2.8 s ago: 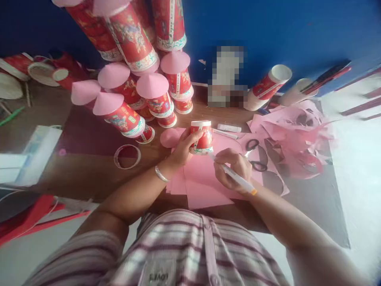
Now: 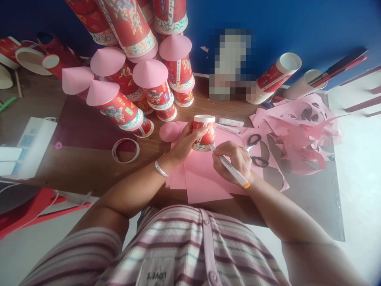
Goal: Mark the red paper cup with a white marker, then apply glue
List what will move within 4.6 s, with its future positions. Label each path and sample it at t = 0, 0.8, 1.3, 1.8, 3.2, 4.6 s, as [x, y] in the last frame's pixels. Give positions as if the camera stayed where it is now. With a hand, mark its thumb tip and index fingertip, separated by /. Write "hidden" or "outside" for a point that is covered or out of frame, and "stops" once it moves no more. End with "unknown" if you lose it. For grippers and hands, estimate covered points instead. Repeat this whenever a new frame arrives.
right hand: [217, 150]/[216, 156] [216, 153]/[215, 160] [216, 153]/[215, 161] [215, 157]/[213, 162] stops

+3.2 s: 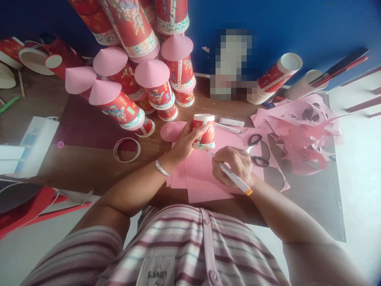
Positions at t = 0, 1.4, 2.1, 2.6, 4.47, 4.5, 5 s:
left hand: [205, 125]/[206, 125] [210, 127]/[204, 129] [210, 126]/[205, 127] [208, 125]/[205, 125] [210, 127]/[206, 113] stops

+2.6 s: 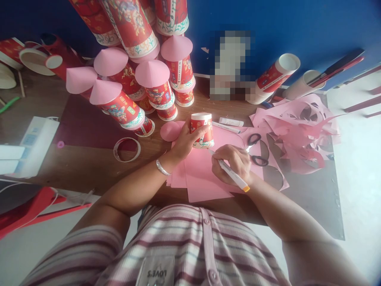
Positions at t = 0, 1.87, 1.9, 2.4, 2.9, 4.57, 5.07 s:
left hand: [207, 125]/[204, 124] [209, 126]/[205, 113] stops

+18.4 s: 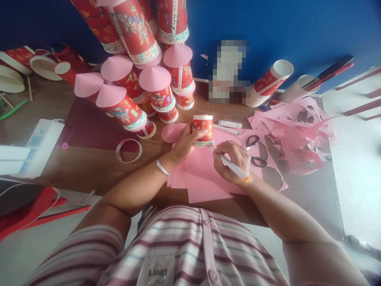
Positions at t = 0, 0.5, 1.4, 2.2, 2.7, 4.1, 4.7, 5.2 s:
left hand: [207, 129]/[204, 127] [206, 129]/[204, 127] [208, 129]/[205, 128] [204, 127]/[201, 126] [209, 129]/[208, 117] [209, 129]/[209, 121] [208, 129]/[208, 122] [207, 129]/[205, 127]

